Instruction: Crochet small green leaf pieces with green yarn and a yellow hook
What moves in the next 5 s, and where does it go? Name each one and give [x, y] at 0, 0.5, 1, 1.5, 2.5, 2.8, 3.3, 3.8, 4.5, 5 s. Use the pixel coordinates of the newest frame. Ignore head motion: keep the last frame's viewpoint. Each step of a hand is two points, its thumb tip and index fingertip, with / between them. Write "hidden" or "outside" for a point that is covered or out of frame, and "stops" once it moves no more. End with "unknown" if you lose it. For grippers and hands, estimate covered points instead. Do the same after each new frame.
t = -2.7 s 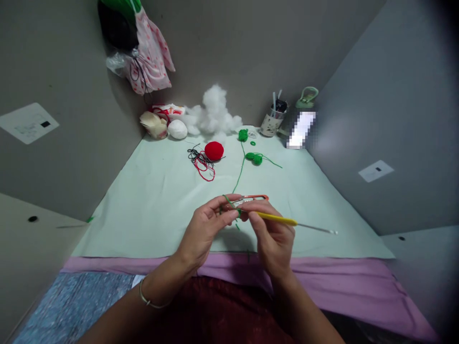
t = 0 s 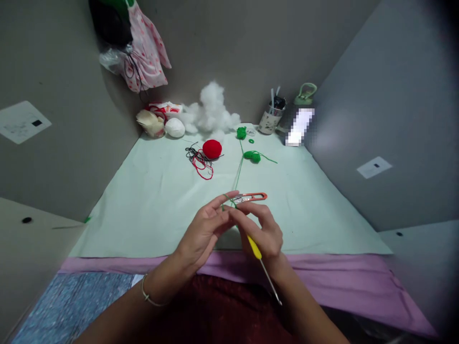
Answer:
yellow crochet hook: [255, 249] [281, 217] [284, 206] [278, 215] [274, 202] [277, 210] [274, 243] [280, 214] stops
small green crochet piece with working yarn: [234, 207] [240, 210] [232, 208] [239, 210] [237, 215] [239, 212] stops
right hand: [241, 220]/[230, 213] [249, 209]/[241, 205] [260, 204]/[253, 204] [251, 209]/[244, 208] [263, 201]/[255, 205] [253, 206]/[246, 206] [246, 222]/[235, 214] [255, 207]/[247, 206] stops

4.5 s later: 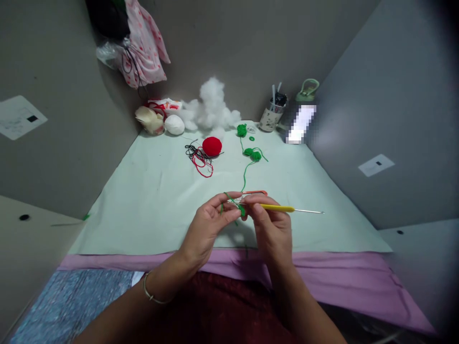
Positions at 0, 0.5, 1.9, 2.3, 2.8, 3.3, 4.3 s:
yellow crochet hook: [278, 207] [280, 209] [289, 211] [281, 216] [268, 244] [277, 213] [269, 222]
left hand: [243, 208]/[242, 195] [242, 207]/[240, 195] [244, 213]/[232, 184] [244, 213]/[233, 185] [243, 209]/[239, 191] stops
right hand: [254, 202]/[247, 202] [255, 204]/[247, 203] [262, 209]/[254, 211] [253, 211]/[245, 211] [245, 219]/[239, 210] [252, 205]/[246, 204] [241, 212]/[246, 211]

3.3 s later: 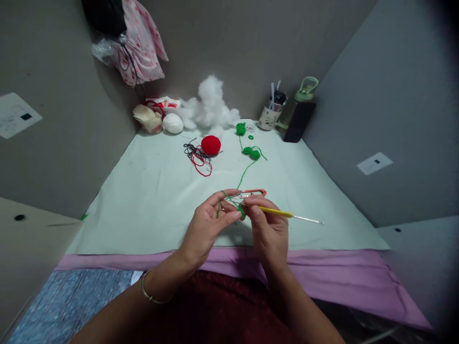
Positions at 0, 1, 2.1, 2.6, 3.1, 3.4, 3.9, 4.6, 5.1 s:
yellow crochet hook: [276, 212] [269, 221] [270, 215] [272, 215] [277, 211] [307, 207] [295, 217] [275, 221] [273, 222]
small green crochet piece with working yarn: [241, 212] [240, 211] [240, 212] [241, 211] [245, 204] [276, 199] [257, 209] [242, 206] [240, 201]
small green yarn ball: [255, 154] [255, 154] [255, 154] [255, 154] [255, 154] [254, 151] [216, 156] stops
left hand: [244, 209]/[239, 191] [241, 213]/[240, 192] [238, 223]/[236, 191] [238, 226]/[241, 195] [234, 230]/[243, 194] [211, 202]/[216, 198] [176, 185]/[182, 166] [219, 197]/[227, 219] [239, 200]/[239, 185]
right hand: [252, 205]/[246, 203] [241, 211]/[246, 210] [237, 213]/[247, 211] [239, 211]/[251, 210] [242, 207]/[256, 208] [277, 200]/[290, 204] [254, 213]/[270, 215] [241, 207]/[251, 209] [247, 203]/[246, 202]

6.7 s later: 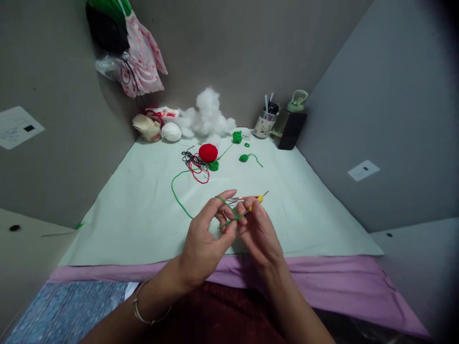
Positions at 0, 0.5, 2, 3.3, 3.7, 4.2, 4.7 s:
yellow crochet hook: [256, 202] [257, 202] [280, 222] [257, 256] [279, 223] [275, 219] [266, 209]
small green crochet piece with working yarn: [237, 217] [245, 228] [237, 214] stops
left hand: [235, 220]/[235, 193] [242, 227]/[248, 204] [241, 215]/[239, 197] [238, 212]/[236, 196] [241, 215]/[239, 197] [240, 214]/[239, 199] [237, 212]/[236, 200]
right hand: [255, 199]/[246, 207] [261, 201]/[251, 216] [252, 211]/[242, 211] [242, 224]/[234, 215] [245, 216]/[237, 212] [251, 211]/[243, 212] [252, 206]/[243, 208]

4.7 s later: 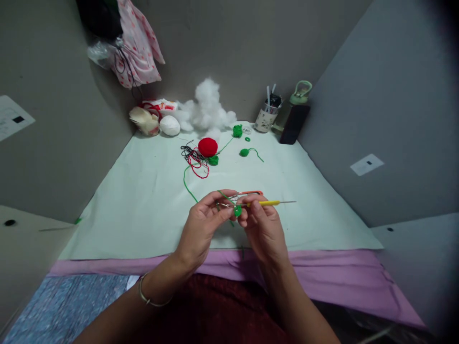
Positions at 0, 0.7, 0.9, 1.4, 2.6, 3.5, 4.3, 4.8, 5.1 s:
yellow crochet hook: [267, 204] [279, 215] [280, 202] [252, 252] [276, 206] [280, 241] [271, 226] [275, 207] [279, 202]
right hand: [252, 200]/[244, 202] [253, 206]/[244, 205] [261, 201]/[249, 205] [238, 222]/[228, 214] [251, 202]/[243, 202] [246, 221]/[235, 214] [241, 212]/[233, 206] [250, 201]/[240, 202] [259, 202]/[247, 205]

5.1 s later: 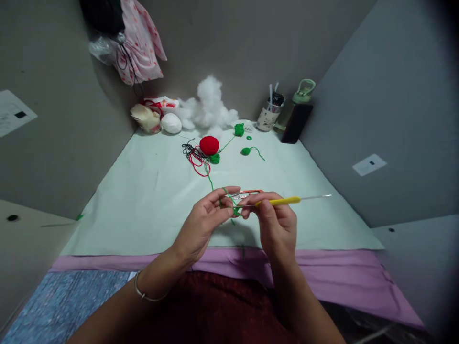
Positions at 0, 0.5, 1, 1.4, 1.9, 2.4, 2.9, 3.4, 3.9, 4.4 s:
yellow crochet hook: [282, 201] [281, 236] [278, 211] [275, 226] [278, 200] [253, 247] [268, 232] [279, 210] [247, 243] [280, 214]
small green crochet piece with working yarn: [236, 210] [235, 207] [238, 209] [235, 207] [236, 208] [237, 206] [234, 208] [238, 207] [230, 202] [236, 207]
right hand: [261, 201]/[249, 203] [246, 218]/[236, 212] [254, 203]/[245, 203] [249, 209]/[242, 203] [259, 199]/[248, 203] [242, 218]/[232, 210] [242, 213]/[234, 206] [253, 202]/[244, 202] [235, 217]/[225, 210] [250, 205]/[242, 203]

